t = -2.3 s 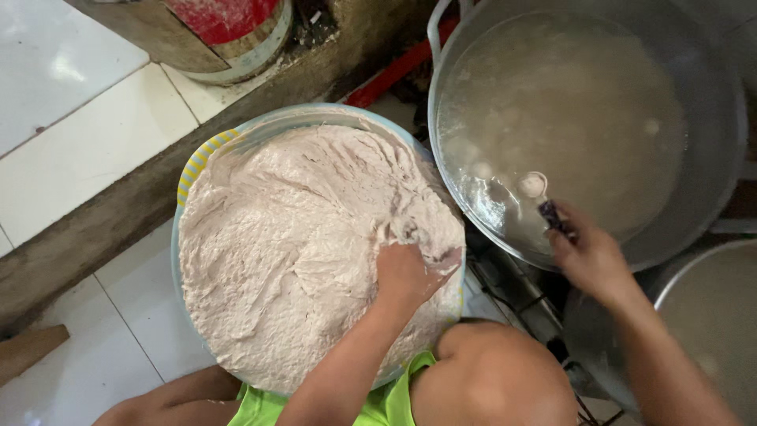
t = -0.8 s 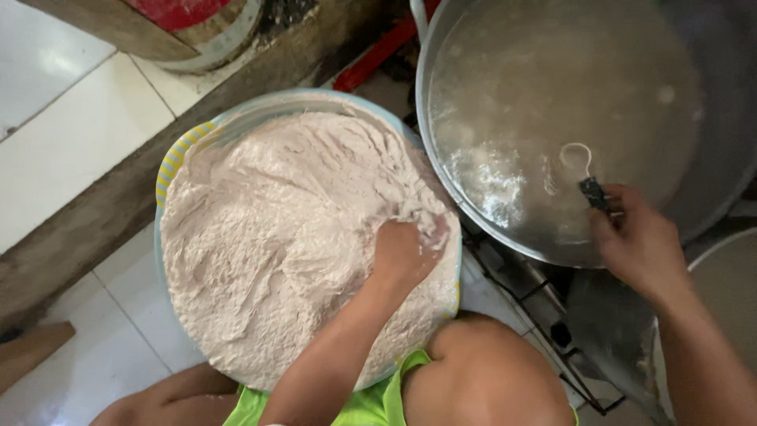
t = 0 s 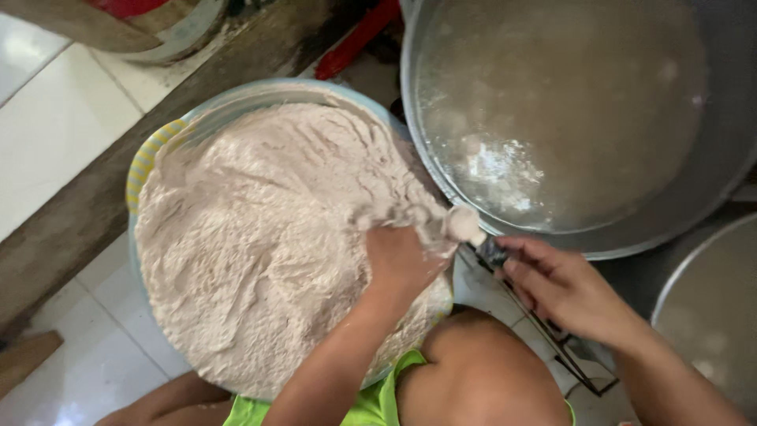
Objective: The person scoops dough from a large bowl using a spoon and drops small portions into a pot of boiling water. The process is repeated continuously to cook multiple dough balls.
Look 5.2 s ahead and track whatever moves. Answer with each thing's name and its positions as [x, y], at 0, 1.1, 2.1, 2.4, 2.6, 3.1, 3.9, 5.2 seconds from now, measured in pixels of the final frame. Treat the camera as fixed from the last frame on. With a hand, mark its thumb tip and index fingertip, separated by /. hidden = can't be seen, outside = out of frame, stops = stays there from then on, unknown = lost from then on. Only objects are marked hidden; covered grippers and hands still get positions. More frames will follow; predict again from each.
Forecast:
white scoop spoon with black handle: [487, 247] [498, 239] [554, 193] [483, 249] [466, 262] [561, 219] [522, 227] [506, 188]
left hand: [451, 236]/[429, 233] [444, 237]/[425, 234] [435, 226]/[422, 226] [439, 262]/[438, 248] [440, 257]/[426, 251] [442, 235]/[430, 236] [445, 238]/[423, 243] [362, 191]/[324, 209]
right hand: [516, 267]/[499, 241] [522, 257]/[509, 234] [566, 223]/[563, 210] [504, 277]/[492, 241] [488, 287]/[474, 255] [566, 248]/[570, 217] [534, 252]/[529, 226] [510, 199]/[497, 191]

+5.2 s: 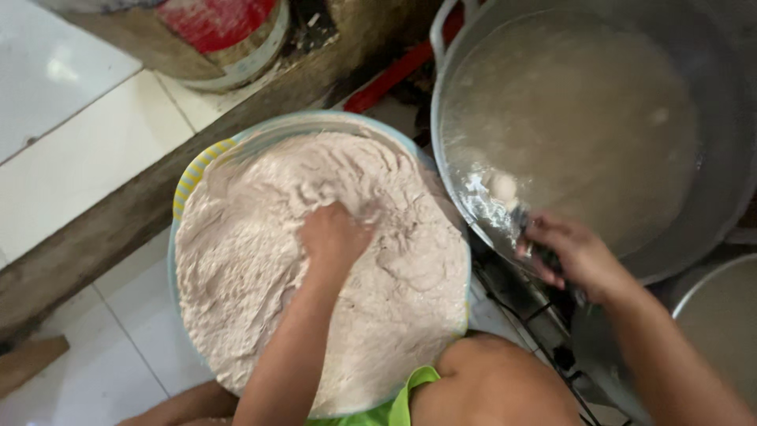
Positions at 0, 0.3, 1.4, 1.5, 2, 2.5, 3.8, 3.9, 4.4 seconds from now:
white scoop spoon with black handle: [520, 218] [569, 175] [520, 229] [548, 212] [486, 262] [508, 212] [505, 133] [505, 129] [477, 218]
left hand: [386, 214]/[348, 229] [416, 237]/[384, 251] [457, 243]/[427, 251] [460, 244]/[429, 255] [453, 261]/[451, 254] [463, 254]/[432, 263] [389, 140]/[359, 171] [419, 172]/[388, 203] [444, 217]/[437, 215]
right hand: [524, 228]/[511, 221] [560, 187]/[571, 165] [536, 252]/[524, 228] [559, 238]/[554, 208] [505, 289]/[500, 259] [521, 236]/[518, 207] [502, 138]/[500, 103] [507, 134]/[510, 111] [495, 237]/[487, 221]

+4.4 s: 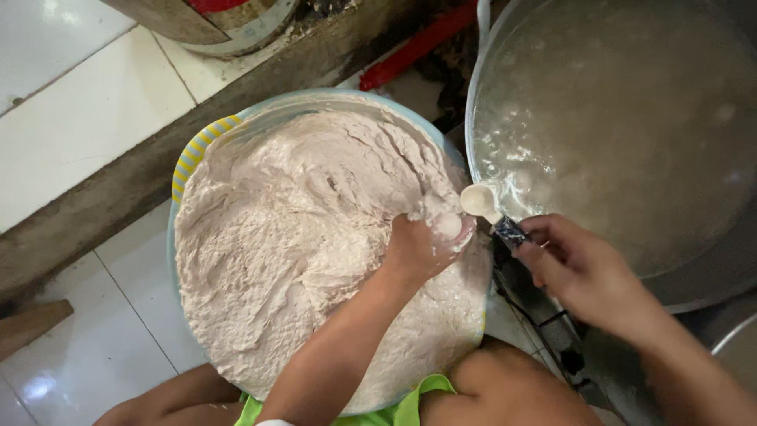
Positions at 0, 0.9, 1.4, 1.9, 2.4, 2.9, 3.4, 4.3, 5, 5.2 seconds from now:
white scoop spoon with black handle: [504, 226] [518, 201] [497, 230] [605, 137] [502, 245] [498, 243] [595, 185] [383, 242] [359, 279] [374, 277]
left hand: [467, 220]/[459, 217] [462, 217]/[451, 217] [456, 226]/[436, 227] [476, 232]/[429, 255] [464, 238]/[456, 229] [466, 241]/[443, 239] [449, 284]/[414, 279] [329, 319]/[325, 299] [305, 329]/[310, 309] [309, 337]/[305, 313]
right hand: [523, 249]/[515, 230] [541, 227]/[527, 195] [518, 248]/[499, 218] [592, 146]/[606, 111] [532, 266]/[519, 245] [522, 264]/[508, 238] [592, 215]/[606, 181] [392, 262]/[389, 237] [352, 300]/[348, 245] [369, 295]/[364, 245]

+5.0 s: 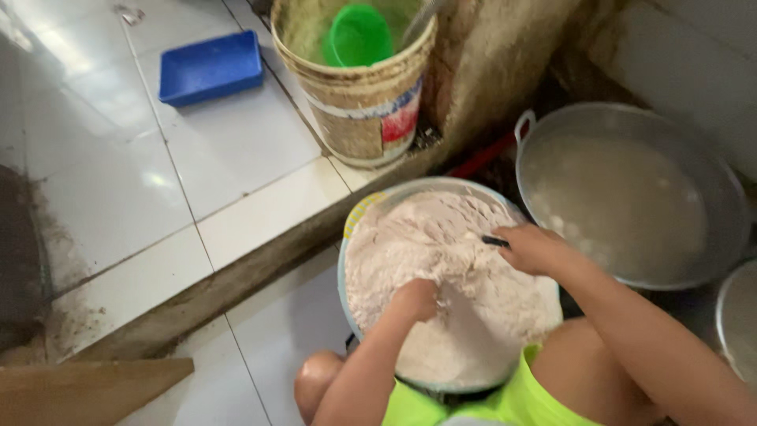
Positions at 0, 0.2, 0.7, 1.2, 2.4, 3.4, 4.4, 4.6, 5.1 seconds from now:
white scoop spoon with black handle: [491, 240] [497, 242] [506, 235] [588, 218] [569, 272] [569, 280] [573, 283] [572, 293] [609, 267]
left hand: [442, 306]/[440, 298] [447, 308]/[439, 298] [444, 307]/[430, 302] [479, 339]/[472, 334] [542, 289]/[533, 288] [545, 291]/[538, 287] [549, 292]/[539, 284] [552, 286]/[541, 279] [552, 276]/[541, 283]
right hand: [490, 248]/[480, 226] [498, 248]/[487, 229] [512, 245]/[502, 225] [594, 229]/[590, 218] [586, 285]/[574, 266] [588, 294]/[575, 276] [591, 297]/[577, 278] [595, 302]/[573, 290] [621, 281]/[617, 272]

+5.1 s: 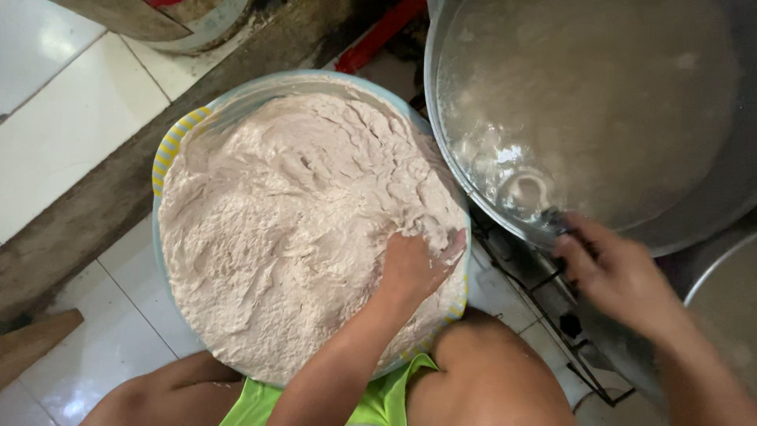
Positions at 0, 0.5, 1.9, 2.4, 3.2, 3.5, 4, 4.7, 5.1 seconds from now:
white scoop spoon with black handle: [551, 217] [481, 263] [488, 248] [552, 197] [558, 157] [584, 128] [493, 228] [557, 161] [486, 232]
left hand: [464, 238]/[451, 242] [459, 247]/[436, 237] [458, 241]/[439, 237] [451, 232]/[446, 231] [437, 233]/[395, 238] [451, 226]/[417, 236] [455, 224]/[449, 223] [462, 224]/[435, 235] [455, 235]/[452, 226]
right hand: [560, 244]/[562, 222] [504, 279]/[483, 254] [513, 267]/[498, 242] [562, 229]/[563, 200] [558, 179]/[556, 151] [578, 147]/[595, 115] [521, 245]/[509, 219] [568, 190]/[570, 157] [510, 258]/[505, 223]

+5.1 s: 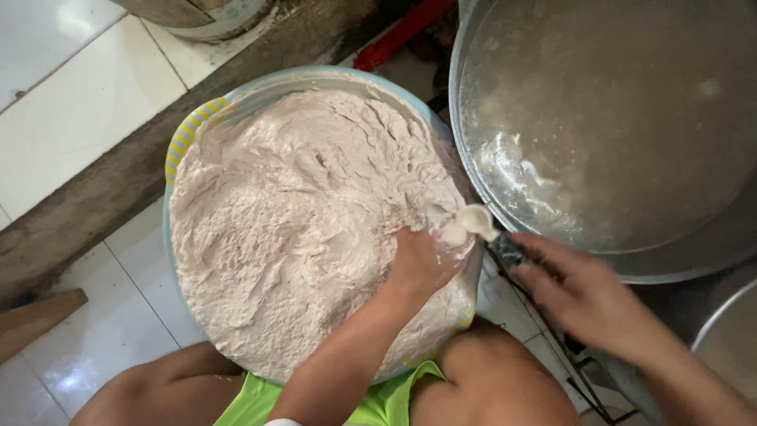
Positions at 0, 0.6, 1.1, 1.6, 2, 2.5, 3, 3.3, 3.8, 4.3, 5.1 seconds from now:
white scoop spoon with black handle: [500, 244] [601, 152] [637, 192] [625, 225] [625, 215] [589, 196] [486, 257] [521, 206] [515, 235] [502, 227] [604, 140]
left hand: [468, 244]/[465, 234] [320, 216]/[305, 220] [160, 140]/[167, 137] [447, 189]/[398, 192] [479, 224]/[431, 226] [456, 223]/[430, 233] [459, 249]/[450, 241] [467, 229]/[429, 237] [460, 238]/[466, 226] [455, 229]/[418, 226] [464, 229]/[458, 229]
right hand: [524, 273]/[520, 236] [593, 179]/[591, 150] [608, 210]/[613, 187] [625, 249]/[633, 227] [637, 247]/[648, 223] [603, 236]/[605, 203] [508, 285]/[497, 243] [539, 237]/[531, 202] [541, 255]/[530, 233] [525, 246]/[511, 218] [608, 177]/[608, 160]

